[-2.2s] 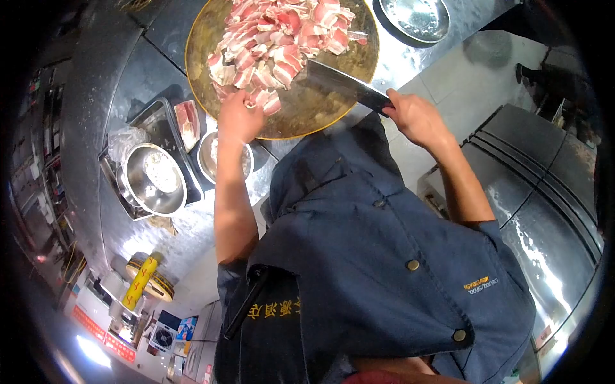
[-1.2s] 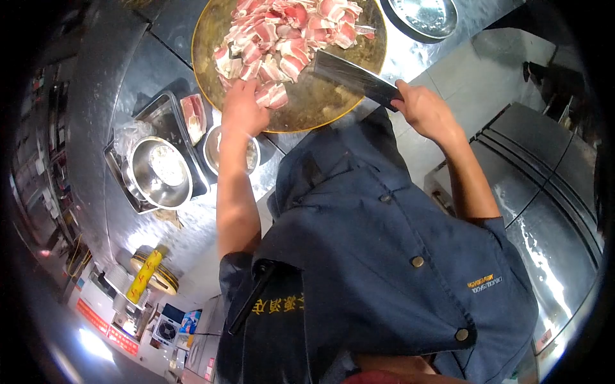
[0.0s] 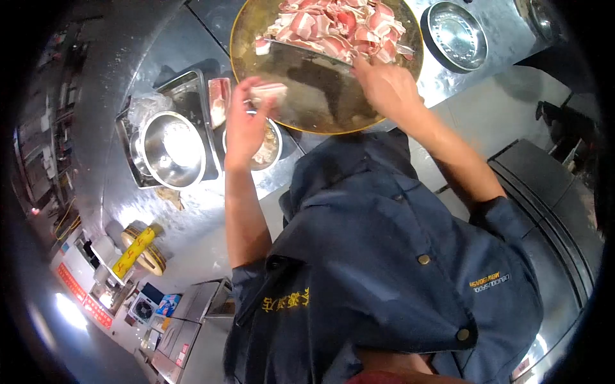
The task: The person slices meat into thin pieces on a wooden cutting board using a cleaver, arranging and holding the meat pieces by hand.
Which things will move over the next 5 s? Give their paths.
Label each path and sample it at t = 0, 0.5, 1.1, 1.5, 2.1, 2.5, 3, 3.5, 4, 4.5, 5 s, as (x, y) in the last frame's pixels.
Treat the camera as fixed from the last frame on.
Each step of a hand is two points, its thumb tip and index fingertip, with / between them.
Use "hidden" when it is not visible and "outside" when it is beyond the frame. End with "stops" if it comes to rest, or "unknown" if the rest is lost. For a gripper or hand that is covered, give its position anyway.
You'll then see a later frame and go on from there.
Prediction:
cleaver with wooden handle: (317, 63) (325, 86) (295, 93) (298, 91) (274, 81) (274, 81) (269, 84) (283, 88) (302, 94) (274, 90) (294, 97)
small chunk of pork belly: (267, 93) (293, 92) (292, 102) (293, 105) (295, 105) (294, 108) (292, 109) (291, 112) hidden hidden hidden
left hand: (272, 97)/(258, 81) (299, 100)/(295, 92) (299, 101)/(294, 94) (301, 101)/(292, 89) (300, 101)/(293, 93) (301, 103)/(292, 96) (296, 103)/(291, 97) (295, 104)/(290, 98) (300, 104)/(289, 95) (295, 102)/(293, 102) (296, 101)/(291, 95)
right hand: (357, 72)/(366, 69) (366, 110)/(367, 103) (343, 114)/(343, 106) (342, 112)/(343, 105) (313, 96)/(314, 91) (316, 98)/(317, 93) (311, 100)/(311, 93) (328, 106)/(332, 102) (348, 110)/(350, 106) (321, 104)/(320, 98) (345, 114)/(341, 104)

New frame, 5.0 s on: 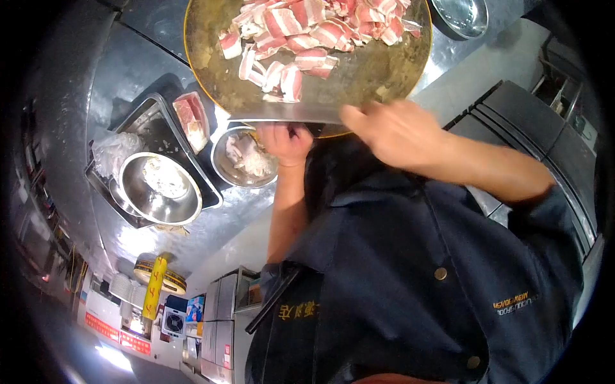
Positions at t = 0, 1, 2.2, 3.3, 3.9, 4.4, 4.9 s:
cleaver with wooden handle: (298, 114) (273, 114) (332, 93) (320, 113) (278, 104) (378, 35) (388, 109)
small chunk of pork belly: hidden (278, 129) (313, 114) (294, 122) (295, 119) (303, 115) (310, 111)
left hand: (294, 109)/(287, 104) (286, 114)/(277, 115) (302, 120)/(298, 103) (293, 123)/(292, 115) (293, 122)/(292, 113) (317, 97)/(313, 83) (310, 73)/(305, 59)
right hand: (368, 129)/(361, 116) (328, 124)/(326, 114) (383, 115)/(367, 94) (374, 135)/(370, 124) (330, 115)/(317, 100) (415, 82)/(420, 69) (427, 128)/(431, 120)

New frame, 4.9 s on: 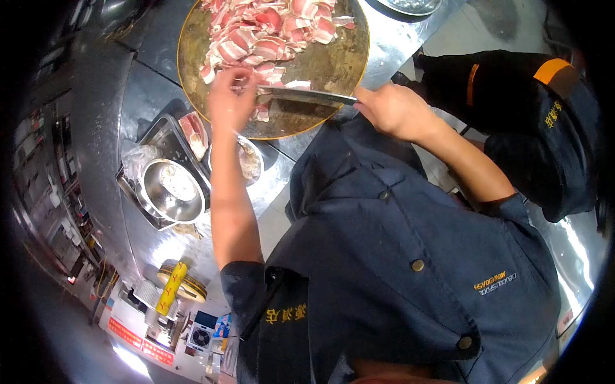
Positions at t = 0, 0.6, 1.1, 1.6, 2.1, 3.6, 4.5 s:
cleaver with wooden handle: (315, 96) (320, 82) (315, 61) (299, 92) (254, 82) (259, 99) (256, 101)
small chunk of pork belly: (259, 112) (262, 109) (265, 106) (223, 122) (243, 109) hidden hidden
left hand: (253, 83)/(248, 74) (268, 92)/(261, 82) (260, 119)/(257, 96) (222, 121)/(222, 119) (237, 111)/(229, 106) (261, 111)/(255, 102) (258, 109)/(255, 104)
right hand: (360, 105)/(367, 98) (358, 92)/(363, 86) (359, 71)/(363, 67) (338, 82)/(338, 74) (297, 79)/(289, 70) (309, 94)/(309, 87) (302, 96)/(302, 88)

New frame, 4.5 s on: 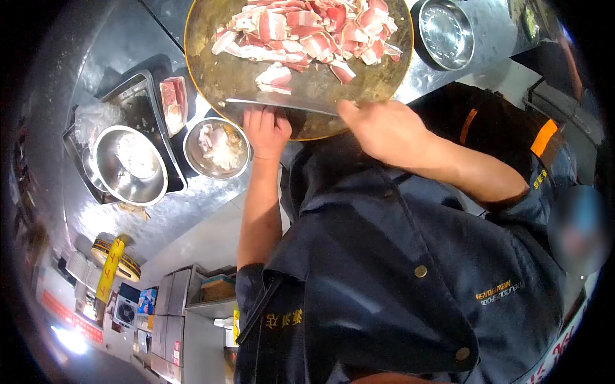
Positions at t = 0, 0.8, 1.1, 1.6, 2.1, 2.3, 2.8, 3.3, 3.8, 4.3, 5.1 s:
cleaver with wooden handle: (293, 104) (270, 96) (268, 97) (271, 101) (252, 97) (289, 96) (332, 97) (325, 110) (316, 107) (296, 106) (349, 133)
small chunk of pork belly: hidden hidden hidden hidden hidden (271, 106) (300, 96) hidden hidden hidden hidden
left hand: (277, 105)/(277, 100) (275, 109)/(278, 99) (277, 107)/(277, 99) (274, 109)/(276, 96) (275, 106)/(274, 101) (280, 105)/(269, 99) (300, 109)/(305, 104) (304, 107)/(309, 97) (295, 112)/(299, 105) (295, 116)/(297, 112) (282, 108)/(274, 100)
right hand: (351, 121)/(350, 112) (335, 112)/(328, 101) (325, 114)/(321, 101) (338, 118)/(334, 107) (304, 107)/(299, 96) (341, 111)/(336, 100) (371, 130)/(374, 116) (361, 143)/(368, 133) (351, 129)/(355, 120) (332, 125)/(336, 118) (373, 153)/(374, 140)

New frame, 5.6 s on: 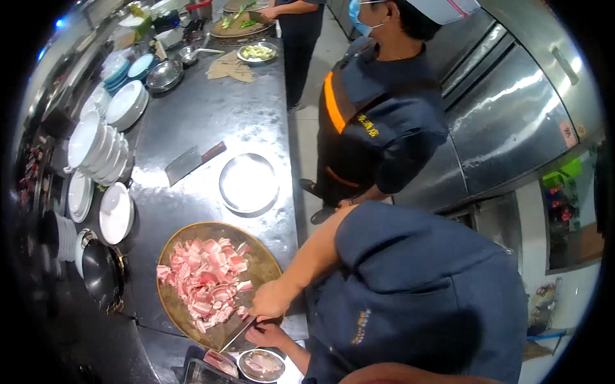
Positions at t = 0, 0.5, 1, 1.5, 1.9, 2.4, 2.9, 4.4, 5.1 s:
cleaver with wooden handle: (241, 330) (246, 329) (242, 326) (255, 317) (262, 313) (261, 313) (259, 313) (256, 317) (254, 316)
left hand: (255, 323)/(254, 325) (255, 318)/(244, 317) (256, 323)/(253, 322) (254, 318)/(241, 321) (255, 319)/(245, 320) (262, 319)/(245, 324) (261, 321)/(244, 324) (258, 319)/(243, 319) (253, 318)/(239, 320)
right hand: (260, 320)/(260, 310) (267, 321)/(270, 310) (262, 316)/(264, 305) (231, 339)/(159, 285) unknown

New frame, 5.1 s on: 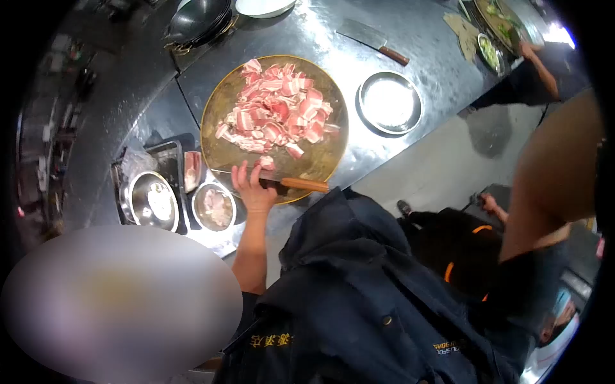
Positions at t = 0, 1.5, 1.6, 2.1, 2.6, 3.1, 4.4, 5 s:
cleaver with wooden handle: (271, 178) (266, 169) (265, 165) (262, 171) (262, 171) (252, 171) (266, 167) (245, 165)
small chunk of pork belly: hidden (252, 175) (254, 173) (253, 185) (253, 187) (253, 188) hidden hidden
left hand: (266, 178)/(258, 165) (259, 181)/(255, 175) (258, 180)/(253, 174) (255, 180)/(253, 172) stops
right hand: (476, 103)/(483, 10) (298, 178)/(299, 170) (300, 174)/(303, 167) (294, 182)/(300, 173) (293, 183)/(298, 175) (284, 179)/(290, 171) (300, 177)/(305, 169) (271, 178)/(280, 171)

